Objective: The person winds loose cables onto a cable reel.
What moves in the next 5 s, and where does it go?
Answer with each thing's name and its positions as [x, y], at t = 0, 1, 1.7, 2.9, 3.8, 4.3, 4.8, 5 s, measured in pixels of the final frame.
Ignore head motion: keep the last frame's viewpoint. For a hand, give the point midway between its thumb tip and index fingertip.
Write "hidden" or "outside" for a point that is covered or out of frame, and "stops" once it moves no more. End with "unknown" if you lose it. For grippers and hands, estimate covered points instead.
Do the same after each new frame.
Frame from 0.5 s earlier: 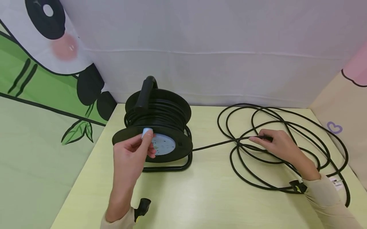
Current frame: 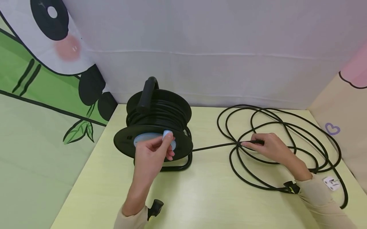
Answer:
left hand: [168, 138] [185, 159] [157, 165] [120, 144] [137, 135] [152, 138] [165, 143] [172, 144]
right hand: [244, 146] [256, 142] [275, 145] [271, 134] [261, 134] [255, 137] [257, 142] [257, 143]

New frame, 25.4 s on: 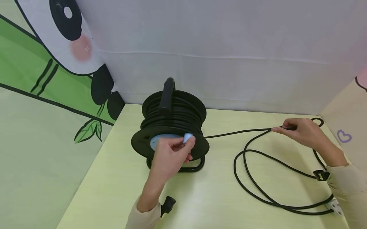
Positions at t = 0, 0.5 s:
left hand: [189, 145] [203, 156]

